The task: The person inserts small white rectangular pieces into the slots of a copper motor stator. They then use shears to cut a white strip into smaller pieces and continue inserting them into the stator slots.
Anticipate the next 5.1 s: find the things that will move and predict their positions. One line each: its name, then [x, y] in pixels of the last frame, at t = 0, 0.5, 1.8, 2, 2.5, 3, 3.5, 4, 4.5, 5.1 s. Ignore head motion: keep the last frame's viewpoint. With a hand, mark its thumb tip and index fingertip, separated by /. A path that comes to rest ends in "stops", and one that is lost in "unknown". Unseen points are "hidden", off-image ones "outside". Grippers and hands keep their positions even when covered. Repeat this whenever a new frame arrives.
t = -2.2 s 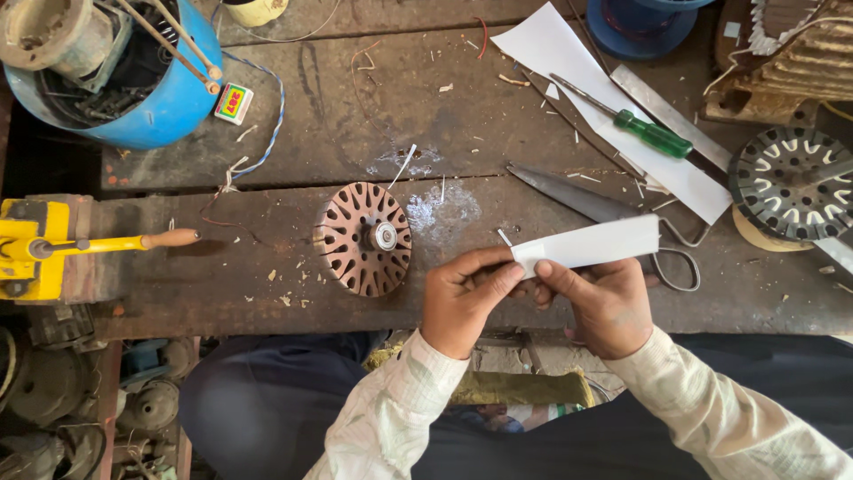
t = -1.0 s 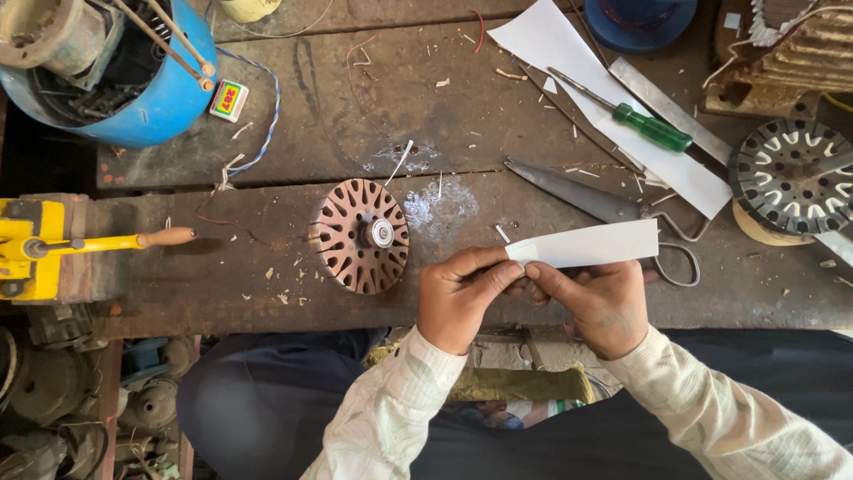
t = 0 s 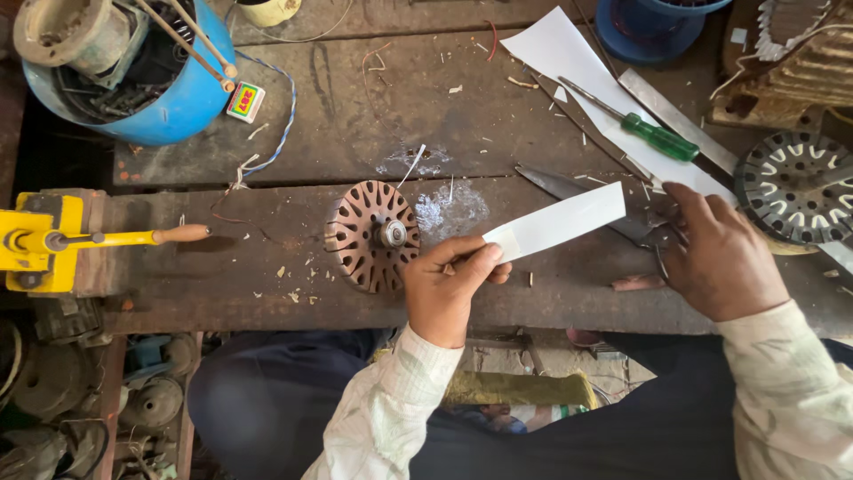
large metal shears: [620, 220] [627, 217] [517, 340] [517, 341] [515, 344] [517, 340] [524, 332] [548, 269] [591, 234] [474, 324]
white paper strip: [557, 223] [541, 190] [516, 222] [516, 225] [497, 222] [507, 232] [538, 241] [504, 262] stops
small white paper piece: [503, 241] [482, 219] [465, 240] [463, 241] [457, 241] [470, 249] [489, 258] [523, 292] [537, 286] [441, 242]
left hand: [492, 253]/[493, 243] [472, 236]/[469, 223] [453, 254]/[452, 245] [451, 254]/[452, 246] [447, 254]/[448, 248] [460, 259]/[462, 249] [476, 267]/[480, 256] [510, 301]/[510, 288] [532, 300]/[532, 286] [430, 256]/[428, 247]
right hand: [667, 244]/[673, 185] [666, 263]/[679, 191] [516, 404]/[511, 323] [516, 403]/[511, 324] [516, 401]/[511, 327] [516, 396]/[509, 327] [523, 394]/[514, 326] [542, 319]/[569, 237] [553, 296]/[572, 235] [522, 392]/[478, 313]

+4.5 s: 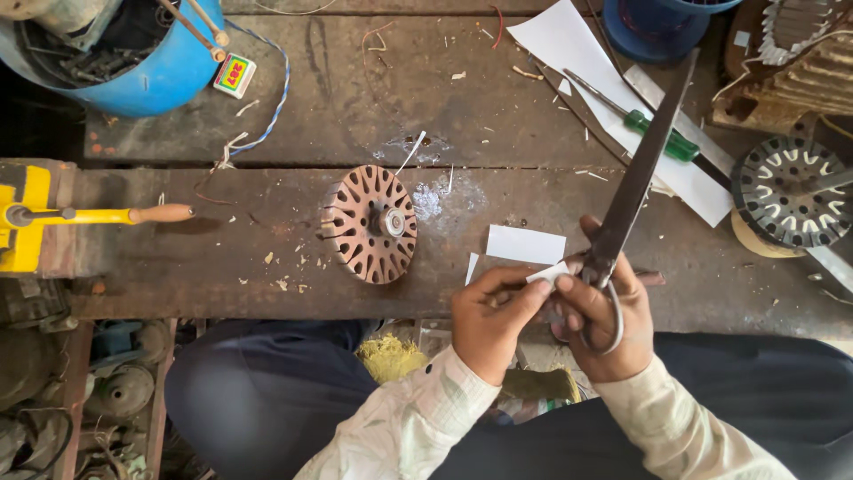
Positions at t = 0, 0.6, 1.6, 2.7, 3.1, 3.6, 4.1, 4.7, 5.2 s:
large metal shears: [618, 220] [516, 306] [519, 301] [562, 251] [583, 224] [586, 226] [535, 285] [515, 308] [519, 308]
small white paper piece: [548, 273] [446, 227] [441, 234] [453, 239] [490, 249] [500, 259] [489, 254] stops
small white paper piece: hidden hidden hidden hidden hidden [492, 252] [475, 235] [458, 228] [455, 228]
left hand: [542, 288]/[541, 274] [444, 240]/[441, 231] [446, 242]/[444, 233] [466, 250]/[460, 233] [507, 256]/[486, 247] [501, 261]/[498, 231] [477, 249]/[474, 227] [462, 241]/[450, 210] [458, 239]/[450, 210]
right hand: [564, 284]/[583, 224] [538, 379]/[488, 299] [522, 373]/[496, 302] [545, 321]/[545, 256] [575, 275]/[612, 214] [570, 282]/[603, 231] [557, 349]/[518, 291] [503, 377]/[499, 311] [508, 370]/[497, 311]

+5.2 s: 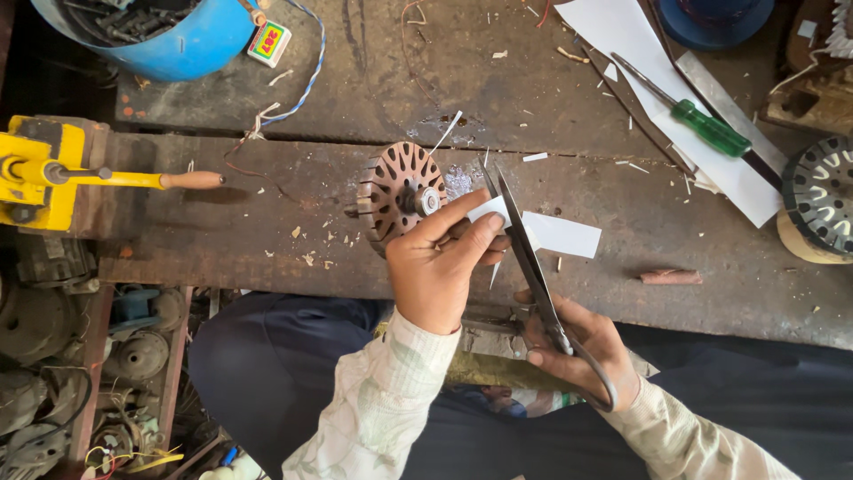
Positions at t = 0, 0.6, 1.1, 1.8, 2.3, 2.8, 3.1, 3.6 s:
large metal shears: [544, 299] [541, 298] [553, 281] [540, 294] stops

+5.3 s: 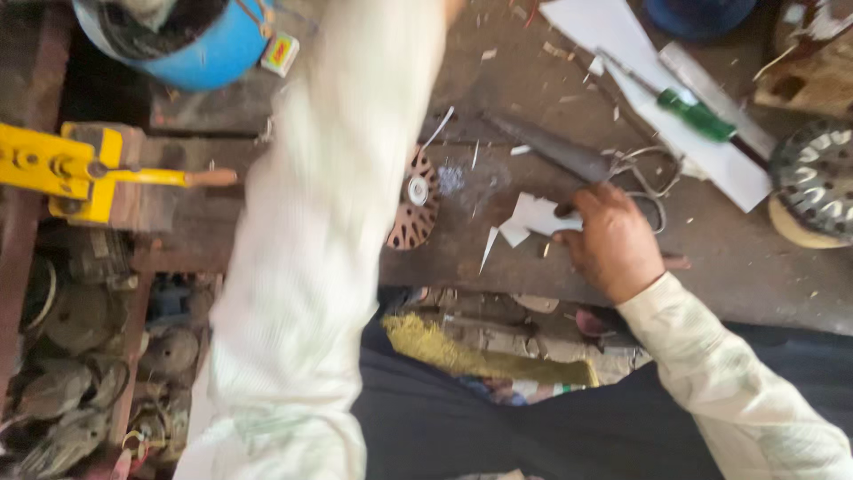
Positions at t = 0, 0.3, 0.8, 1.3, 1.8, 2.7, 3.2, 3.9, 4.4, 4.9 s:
large metal shears: [582, 163] [582, 163] [582, 163] [582, 163] [582, 163] [582, 163] [582, 163] [582, 163] [582, 163] [667, 152]
white paper strip: [548, 217] [550, 214] [542, 251] [560, 234] [554, 244] [562, 239] [562, 245] [565, 251] [539, 229] [517, 176]
small white paper piece: hidden [542, 270] [530, 257] [521, 247] [518, 256] [525, 252] [523, 255] [526, 256] [502, 245] [479, 197]
left hand: outside [522, 270]/[524, 241] [501, 244]/[495, 232] [511, 255]/[507, 242] [508, 249]/[506, 250] [507, 264]/[512, 251] [506, 267]/[511, 250] [512, 273]/[514, 259] [491, 257]/[492, 247] [468, 210]/[468, 197]
right hand: [554, 236]/[560, 209] [559, 230]/[570, 197] [548, 270]/[543, 238] [549, 251]/[549, 239] [542, 264]/[532, 254] [541, 268]/[544, 251] [543, 273]/[542, 260] [546, 276]/[545, 262] [628, 203]/[637, 153] [647, 235]/[660, 160]

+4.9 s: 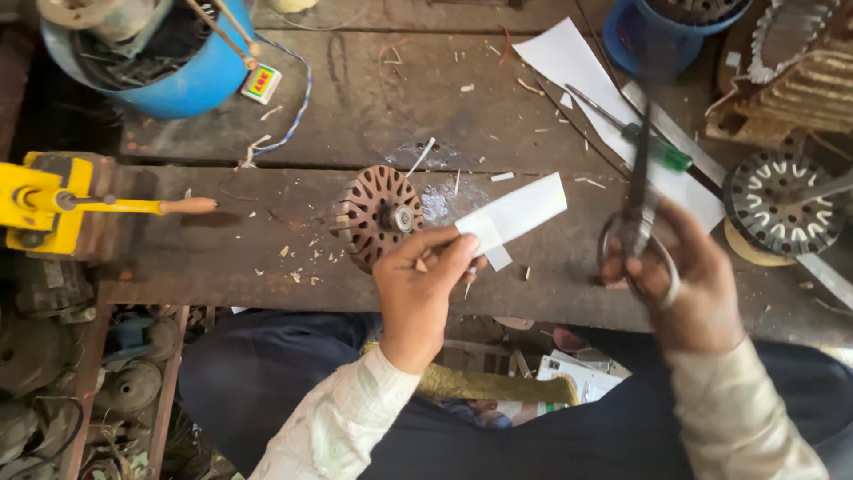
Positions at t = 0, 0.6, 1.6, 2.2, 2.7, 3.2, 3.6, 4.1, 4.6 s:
large metal shears: [641, 193] [536, 278] [539, 277] [540, 281] [539, 281] [541, 271] [605, 202] [627, 195] [549, 247]
white paper strip: [513, 213] [524, 162] [524, 168] [521, 169] [515, 170] [536, 181] [513, 197] stops
small white paper piece: [477, 232] [485, 176] [485, 182] [484, 183] [485, 184] [501, 195] [535, 229] [572, 250] [480, 188]
small white paper piece: hidden hidden hidden hidden hidden hidden [536, 229] [572, 251] [480, 190]
left hand: [468, 244]/[466, 232] [476, 187]/[477, 182] [476, 194]/[478, 186] [476, 194]/[476, 186] [478, 194]/[477, 186] [492, 204]/[492, 194] [522, 240]/[520, 229] [567, 266]/[567, 253] [473, 199]/[472, 191]
right hand: [629, 266]/[634, 200] [547, 359]/[525, 278] [552, 355]/[522, 279] [537, 358]/[527, 278] [530, 351]/[530, 280] [529, 346]/[526, 276] [567, 288]/[608, 208] [587, 257]/[607, 197] [596, 321]/[526, 258]

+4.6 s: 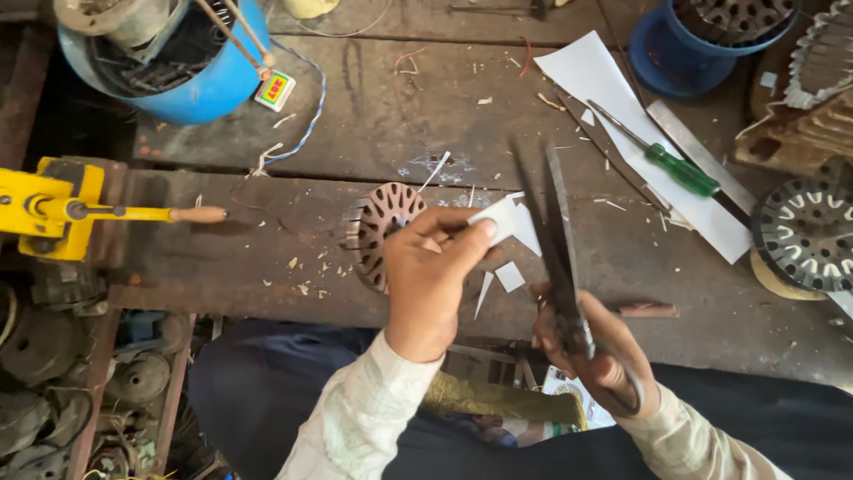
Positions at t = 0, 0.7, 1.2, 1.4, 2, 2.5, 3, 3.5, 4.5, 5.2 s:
large metal shears: [565, 287] [542, 297] [543, 298] [542, 296] [597, 227] [581, 217] stops
small white paper piece: [494, 220] [497, 227] [493, 227] [493, 227] [539, 256] stops
small white paper piece: [494, 220] [490, 228] [486, 229] [485, 229] [515, 249] [561, 269] [562, 291] [568, 292] [565, 316] [579, 329]
left hand: [486, 230]/[486, 220] [479, 236]/[480, 223] [478, 236]/[480, 227] [478, 236]/[480, 227] [523, 256]/[505, 248] [549, 271]/[549, 258] [559, 292]/[559, 283] [559, 294]/[558, 283] [558, 316]/[561, 312] [577, 325]/[573, 327]
right hand: [613, 370]/[540, 289] [539, 381]/[521, 300] [533, 377]/[522, 301] [532, 371]/[523, 301] [591, 277]/[630, 236] [582, 300]/[596, 251] [582, 306]/[584, 294] [585, 300]/[586, 285] [574, 311]/[578, 300] [586, 329]/[594, 318]

